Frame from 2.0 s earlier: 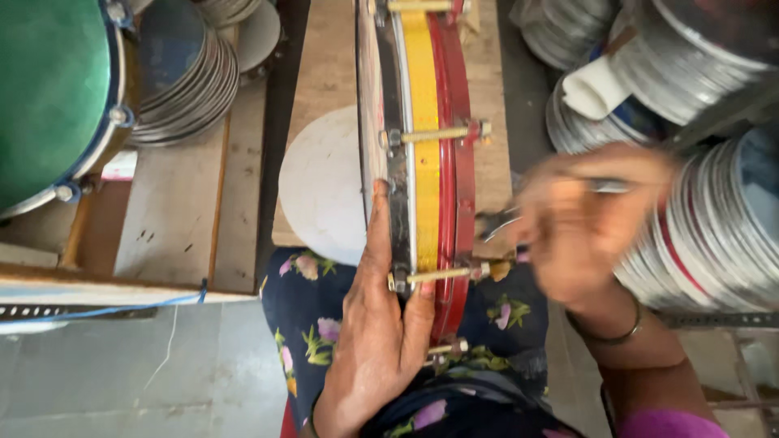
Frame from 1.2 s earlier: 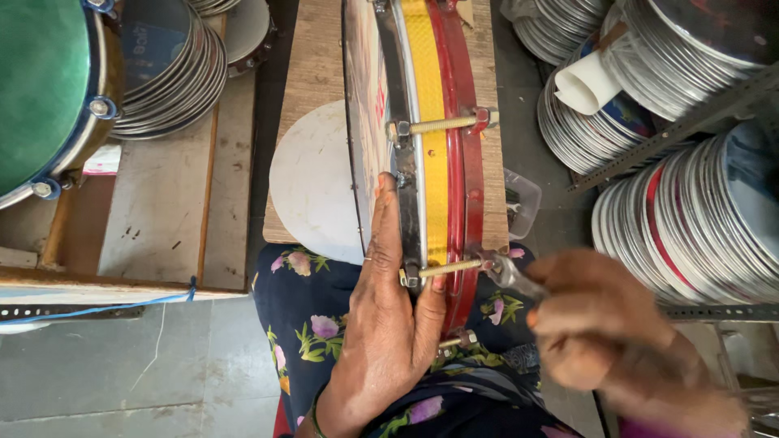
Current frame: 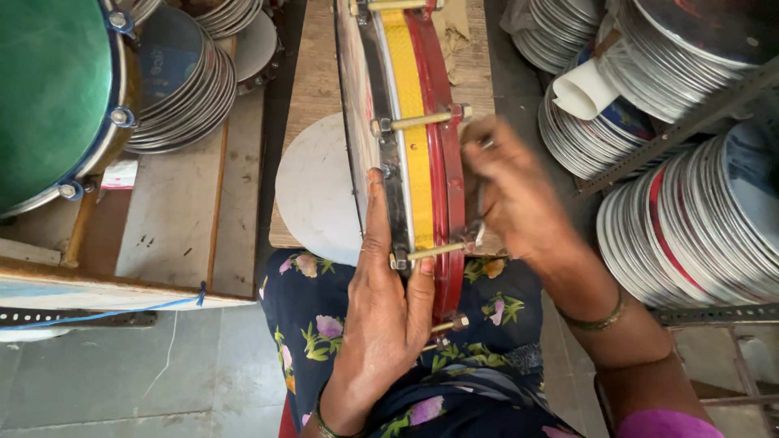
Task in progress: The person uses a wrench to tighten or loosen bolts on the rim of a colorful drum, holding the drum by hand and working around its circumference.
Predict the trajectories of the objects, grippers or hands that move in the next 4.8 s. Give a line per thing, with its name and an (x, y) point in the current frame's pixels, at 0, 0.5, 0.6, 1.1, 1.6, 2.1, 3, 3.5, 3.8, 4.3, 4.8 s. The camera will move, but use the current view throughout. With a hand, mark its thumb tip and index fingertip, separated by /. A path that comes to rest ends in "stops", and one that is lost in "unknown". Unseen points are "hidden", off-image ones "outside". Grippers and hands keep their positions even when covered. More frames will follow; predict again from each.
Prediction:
red and yellow drum: (404, 152) (409, 153) (414, 149) (417, 148) (404, 150) (410, 139) (407, 149) (426, 160) (428, 154) (415, 152) (408, 159)
steel open-ended wrench: (478, 195) (471, 264) (476, 266) (541, 279) (474, 164) (498, 263) (503, 148) (514, 171) (465, 181) (485, 249) (536, 181)
left hand: (423, 256)/(369, 183) (420, 249)/(366, 179) (429, 244)/(369, 172) (431, 247)/(373, 174) (423, 247)/(363, 172) (419, 223)/(363, 152) (417, 233)/(361, 166) (429, 250)/(382, 180) (428, 248)/(380, 176) (413, 236)/(370, 171) (422, 251)/(367, 182)
right hand: (470, 147)/(468, 144) (466, 263)/(442, 255) (462, 280)/(446, 259) (575, 302)/(575, 296) (451, 65)/(461, 47) (505, 309)/(533, 286) (522, 54)/(523, 59) (550, 66)/(560, 72) (450, 121)/(449, 100) (498, 272)/(497, 255) (576, 99)/(560, 91)

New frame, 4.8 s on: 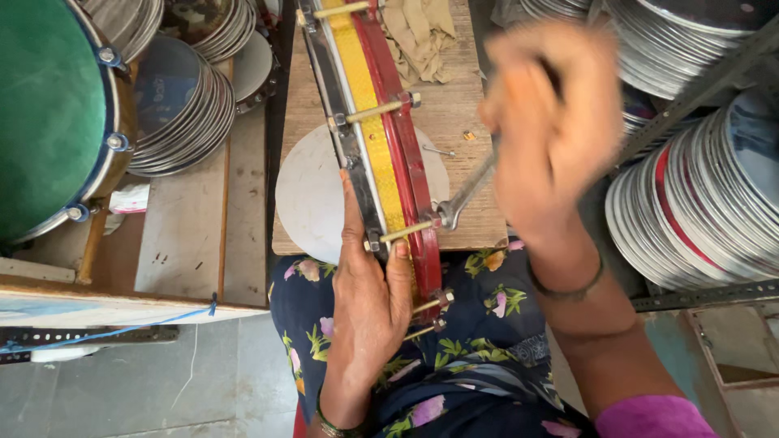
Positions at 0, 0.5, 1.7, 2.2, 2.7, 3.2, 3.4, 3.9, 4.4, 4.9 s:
red and yellow drum: (377, 152) (368, 146) (367, 155) (371, 170) (382, 170) (378, 172) (380, 173) (386, 179) (379, 176) (385, 182)
steel open-ended wrench: (491, 164) (432, 205) (499, 182) (485, 223) (600, 231) (525, 257) (524, 261) (493, 176) (526, 181) (512, 288)
left hand: (396, 241)/(339, 175) (381, 232)/(327, 170) (392, 239)/(333, 177) (370, 160)/(304, 96) (387, 236)/(326, 166) (391, 250)/(326, 180) (390, 260)/(325, 190) (395, 272)/(333, 204) (390, 270)/(327, 200) (397, 271)/(331, 206)
right hand: (519, 80)/(507, 75) (417, 167)/(408, 164) (498, 117)/(499, 117) (499, 227)/(503, 197) (709, 276)/(718, 231) (550, 284)/(513, 291) (513, 296)/(542, 280) (504, 121)/(503, 110) (571, 150)/(575, 138) (500, 307)/(526, 334)

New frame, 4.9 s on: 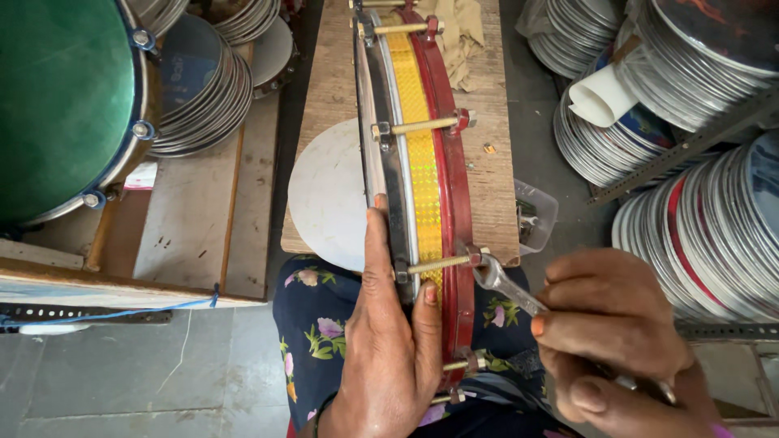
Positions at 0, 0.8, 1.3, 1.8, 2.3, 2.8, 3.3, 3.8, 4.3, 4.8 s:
red and yellow drum: (417, 195) (416, 194) (419, 195) (417, 188) (417, 193) (430, 191) (421, 191) (414, 186) (408, 180) (419, 177)
steel open-ended wrench: (560, 322) (568, 307) (539, 166) (555, 269) (596, 230) (511, 201) (572, 293) (491, 190) (559, 262) (565, 243)
left hand: (424, 289)/(360, 216) (423, 296)/(359, 222) (424, 292)/(357, 221) (435, 291)/(360, 220) (430, 293)/(356, 223) (440, 295)/(365, 223) (432, 294)/(357, 224) (427, 287)/(351, 216) (422, 283)/(346, 214) (430, 279)/(360, 208)
right hand: (539, 338)/(583, 379) (554, 302)/(572, 309) (565, 89)/(559, 93) (530, 235)/(547, 226) (557, 211)/(576, 221) (510, 128)/(509, 112) (525, 268)/(556, 297) (494, 105)/(485, 102) (531, 266)/(617, 275) (550, 196)/(588, 174)

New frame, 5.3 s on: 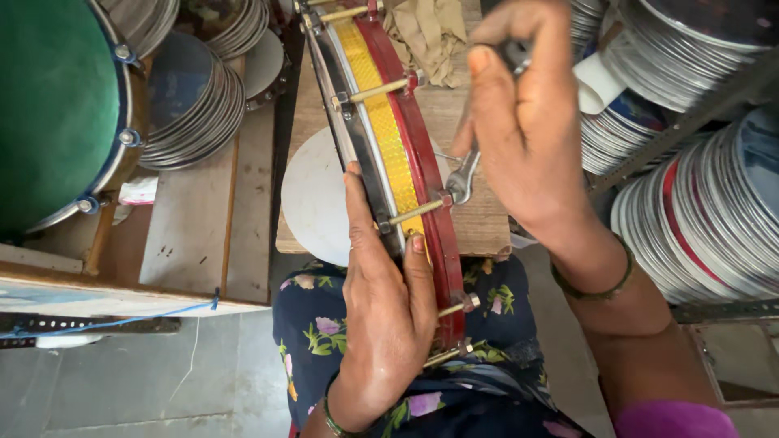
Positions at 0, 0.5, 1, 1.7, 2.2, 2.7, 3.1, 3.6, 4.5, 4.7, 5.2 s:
red and yellow drum: (389, 164) (388, 163) (392, 160) (387, 165) (386, 165) (381, 168) (391, 171) (391, 169) (399, 168) (399, 168) (406, 164)
steel open-ended wrench: (481, 136) (540, 207) (521, 201) (523, 220) (509, 179) (543, 159) (527, 223) (469, 166) (532, 252) (537, 279) (547, 280)
left hand: (411, 242)/(340, 176) (411, 248)/(338, 188) (423, 259)/(354, 191) (423, 261)/(354, 192) (428, 267)/(355, 199) (421, 266)/(350, 198) (426, 272)/(358, 203) (423, 270)/(356, 199) (420, 264)/(352, 199) (420, 263)/(355, 198) (426, 264)/(360, 192)
right hand: (482, 49)/(488, 42) (584, 210)/(658, 201) (542, 215)/(544, 175) (613, 220)/(633, 169) (510, 117)/(523, 90) (578, 98)/(590, 79) (509, 233)/(577, 202) (438, 99)/(432, 93) (561, 288)/(538, 280) (528, 314)/(509, 288) (530, 306)/(529, 303)

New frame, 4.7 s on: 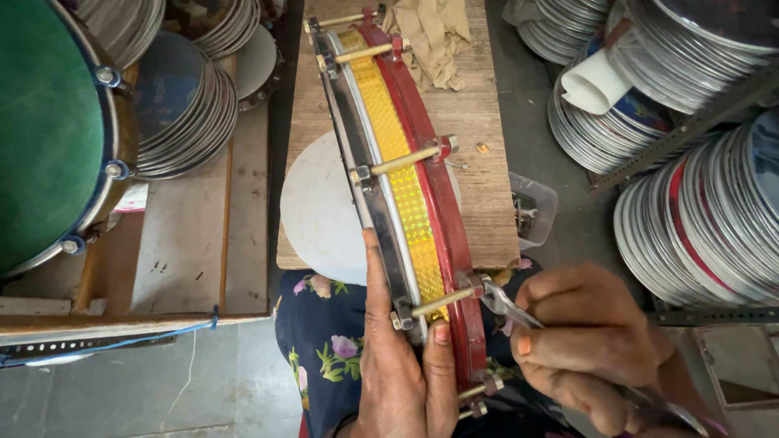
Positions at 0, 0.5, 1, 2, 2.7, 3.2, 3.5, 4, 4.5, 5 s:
red and yellow drum: (407, 209) (415, 207) (398, 211) (408, 220) (417, 206) (409, 203) (407, 204) (411, 202) (407, 196) (406, 190)
steel open-ended wrench: (572, 350) (584, 351) (521, 203) (502, 228) (584, 349) (567, 284) (534, 215) (579, 298) (577, 339) (559, 255)
left hand: (433, 316)/(358, 243) (440, 318)/(365, 240) (418, 315)/(356, 249) (434, 332)/(360, 259) (456, 322)/(380, 250) (455, 324)/(380, 249) (455, 314)/(383, 242) (454, 314)/(373, 236) (453, 313)/(370, 238) (452, 304)/(380, 232)
right hand: (563, 391)/(541, 360) (565, 380)/(564, 379) (531, 144)/(526, 108) (504, 193)/(524, 157) (550, 367)/(578, 367) (601, 268)/(646, 241) (530, 163)/(534, 126) (623, 287)/(680, 255) (549, 346)/(576, 354) (592, 245)/(626, 199)

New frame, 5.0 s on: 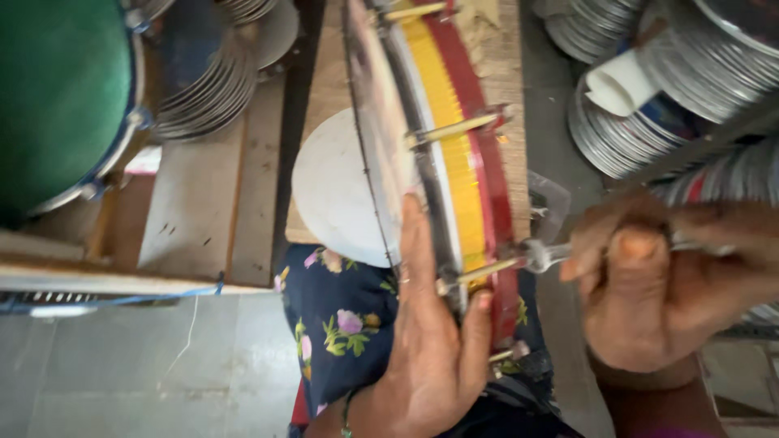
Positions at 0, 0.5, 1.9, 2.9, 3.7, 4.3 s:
red and yellow drum: (438, 176) (425, 200) hidden hidden (420, 189) (453, 157)
steel open-ended wrench: (596, 249) (575, 201) hidden hidden (597, 289) (622, 273)
left hand: (476, 294)/(409, 216) (491, 299)/(419, 235) unknown
right hand: (632, 241)/(674, 195) (586, 121)/(574, 183) unknown

